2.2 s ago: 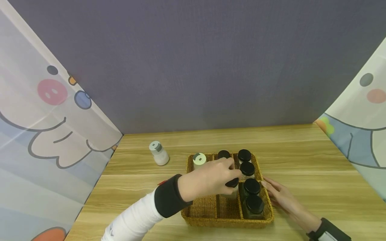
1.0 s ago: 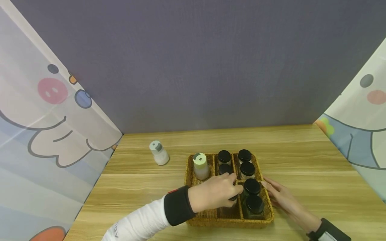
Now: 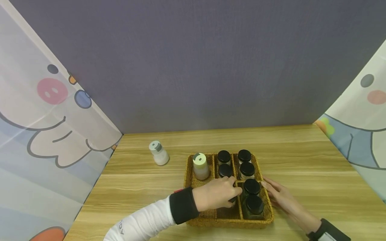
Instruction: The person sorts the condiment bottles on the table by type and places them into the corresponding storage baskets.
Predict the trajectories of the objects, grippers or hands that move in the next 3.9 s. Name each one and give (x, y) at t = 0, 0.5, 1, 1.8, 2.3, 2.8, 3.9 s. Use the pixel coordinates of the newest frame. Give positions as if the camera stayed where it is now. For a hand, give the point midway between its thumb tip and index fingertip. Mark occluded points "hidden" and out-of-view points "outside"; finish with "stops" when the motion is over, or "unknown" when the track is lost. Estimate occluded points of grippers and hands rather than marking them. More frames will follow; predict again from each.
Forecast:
left hand: (238, 205) (237, 205) (236, 206) (227, 183) (211, 165) (193, 150) (164, 144)

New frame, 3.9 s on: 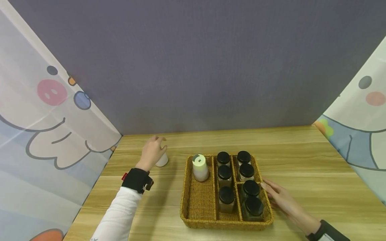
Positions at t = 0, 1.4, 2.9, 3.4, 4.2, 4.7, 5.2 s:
white shaker bottle with light blue cap: (160, 156) (160, 156) (165, 156) (168, 157) (176, 161) (182, 168) (189, 174)
left hand: (164, 145) (158, 149) (165, 150) (170, 151) (178, 156) (185, 164) (192, 171)

